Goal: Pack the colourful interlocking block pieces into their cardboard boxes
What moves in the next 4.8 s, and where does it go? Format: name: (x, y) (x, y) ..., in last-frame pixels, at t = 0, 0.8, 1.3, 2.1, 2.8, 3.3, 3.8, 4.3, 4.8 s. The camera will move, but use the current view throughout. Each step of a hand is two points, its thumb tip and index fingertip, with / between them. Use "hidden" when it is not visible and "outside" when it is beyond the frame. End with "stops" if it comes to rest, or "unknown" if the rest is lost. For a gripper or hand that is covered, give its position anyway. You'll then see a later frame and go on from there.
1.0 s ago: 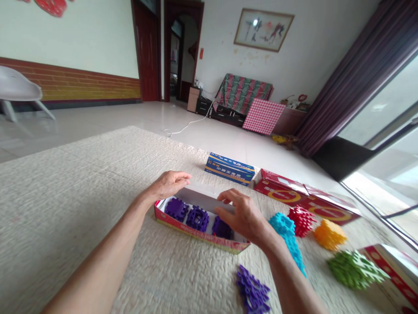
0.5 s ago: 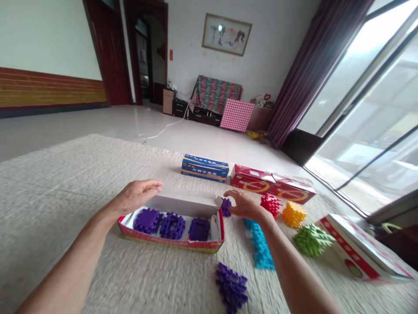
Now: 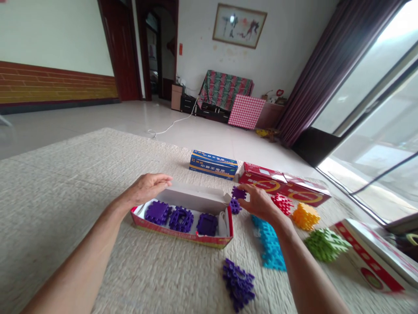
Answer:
purple solid square block piece: (239, 193) (206, 224) stops
purple lattice square block piece: hidden hidden (235, 205) (223, 193) (158, 212) stops
purple lattice square block piece: hidden hidden hidden hidden hidden (234, 206) (235, 204) (239, 188) (183, 211)
left hand: (170, 184)/(173, 182) (170, 184)/(173, 183) (170, 185)/(172, 182) (164, 179)/(170, 176) (160, 176)/(166, 172) (161, 176)/(164, 176) (159, 176)/(163, 176) (163, 181)/(168, 182) (163, 182)/(169, 183)
right hand: (241, 199)/(236, 190) (214, 221)/(212, 209) (245, 207)/(233, 196) (224, 200)/(219, 186) (179, 198)/(178, 191) (242, 205)/(233, 195) (236, 208)/(230, 201) (237, 195)/(235, 187) (183, 221)/(180, 211)

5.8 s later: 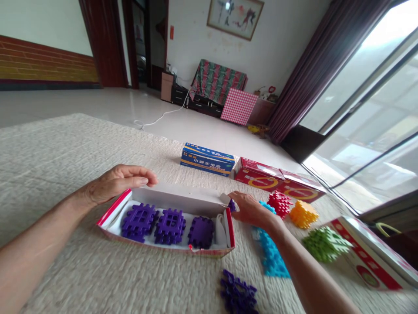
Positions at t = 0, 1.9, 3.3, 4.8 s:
purple lattice square block piece: (233, 205) (201, 231) hidden hidden
purple lattice square block piece: hidden (233, 207) (204, 232) (204, 232)
right hand: (234, 210)/(226, 204) (231, 211)/(227, 207) (223, 222)/(217, 217) (217, 237)/(216, 241)

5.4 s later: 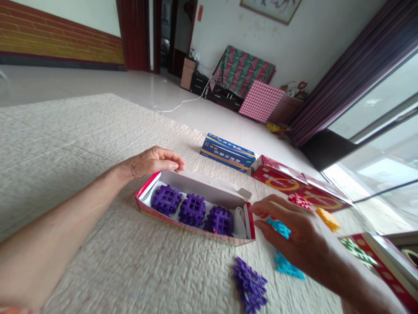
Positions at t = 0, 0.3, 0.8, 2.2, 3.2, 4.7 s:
purple triangular block piece: (250, 283) (250, 283) (250, 283) (252, 288) (256, 280) (199, 206)
left hand: (177, 167)/(184, 168) (180, 170)/(185, 171) (160, 169)/(160, 162) (178, 164)/(182, 163) (185, 162)/(188, 159) (187, 167)/(192, 166)
right hand: (260, 222)/(250, 216) (292, 275)/(283, 270) (278, 299)/(268, 277) (259, 308)/(248, 279) (264, 302)/(259, 295) (216, 216)/(213, 205)

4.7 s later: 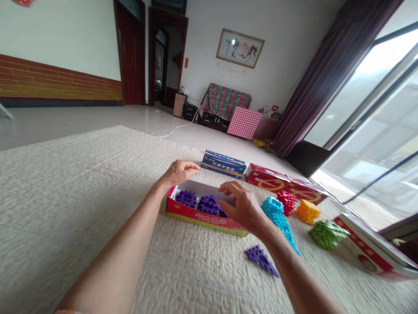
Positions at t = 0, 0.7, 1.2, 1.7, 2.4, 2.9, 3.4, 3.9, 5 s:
purple triangular block piece: (260, 257) (263, 259) (262, 259) (250, 216) (188, 199) stops
purple triangular block piece: hidden hidden hidden (256, 255) (256, 255) (256, 255) (263, 245) (234, 209) (231, 211)
right hand: (224, 202)/(220, 195) (265, 268)/(259, 251) (265, 267)/(258, 255) (250, 224)/(249, 210) (208, 193)/(206, 190) (266, 260)/(257, 246) (267, 252)/(260, 241) (243, 210)/(236, 202) (244, 203)/(239, 205)

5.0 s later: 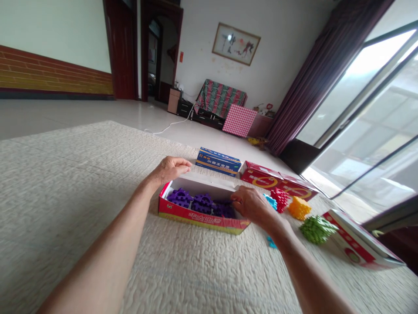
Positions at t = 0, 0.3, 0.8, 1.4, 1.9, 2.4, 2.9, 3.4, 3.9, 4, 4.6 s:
purple triangular block piece: (225, 208) (227, 194) (217, 180) (222, 185) (226, 199) (222, 210) (224, 210) (226, 211) stops
purple arched block piece: hidden hidden hidden hidden hidden (217, 179) (209, 178) (216, 191) (220, 201) (219, 202) (224, 204)
left hand: (188, 169)/(192, 169) (189, 168)/(192, 169) (209, 173)/(211, 176) (215, 182)/(218, 175) (225, 201)/(233, 190) (211, 175)/(213, 164) (206, 173)/(209, 166) (212, 186)/(223, 183) (215, 198)/(226, 207) (214, 200)/(224, 208) (216, 203)/(224, 215)
right hand: (238, 201)/(233, 203) (243, 196)/(238, 196) (233, 186)/(229, 186) (218, 191)/(216, 174) (228, 204)/(225, 198) (234, 208)/(226, 206) (226, 217)/(221, 204) (229, 215)/(223, 208) (239, 214)/(231, 211) (239, 214)/(231, 211) (238, 211)/(233, 209)

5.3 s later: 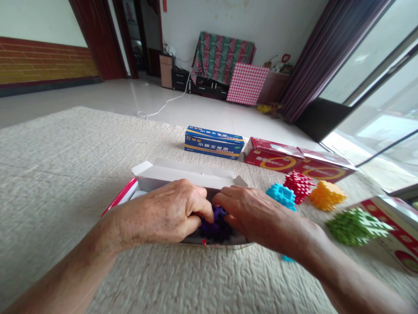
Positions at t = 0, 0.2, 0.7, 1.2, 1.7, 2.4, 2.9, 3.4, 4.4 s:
purple triangular block piece: (219, 222) (219, 223) (218, 223) (218, 222) (217, 220) (209, 230) (209, 220) (212, 219) (208, 219)
purple arched block piece: (210, 219) hidden hidden hidden (209, 217) (225, 202) (204, 198) (192, 181) (189, 177)
left hand: (198, 218)/(213, 231) (198, 219)/(214, 230) (195, 223)/(212, 236) (198, 218)/(214, 229) (192, 218)/(208, 232) (212, 199)/(225, 173) (192, 193)/(210, 174) (180, 177)/(195, 157) (176, 173)/(194, 154)
right hand: (231, 210)/(225, 214) (227, 206)/(221, 213) (229, 210)/(221, 214) (230, 207)/(222, 211) (229, 210)/(224, 213) (215, 205)/(214, 192) (231, 224)/(216, 207) (225, 223)/(207, 211) (220, 223)/(200, 209)

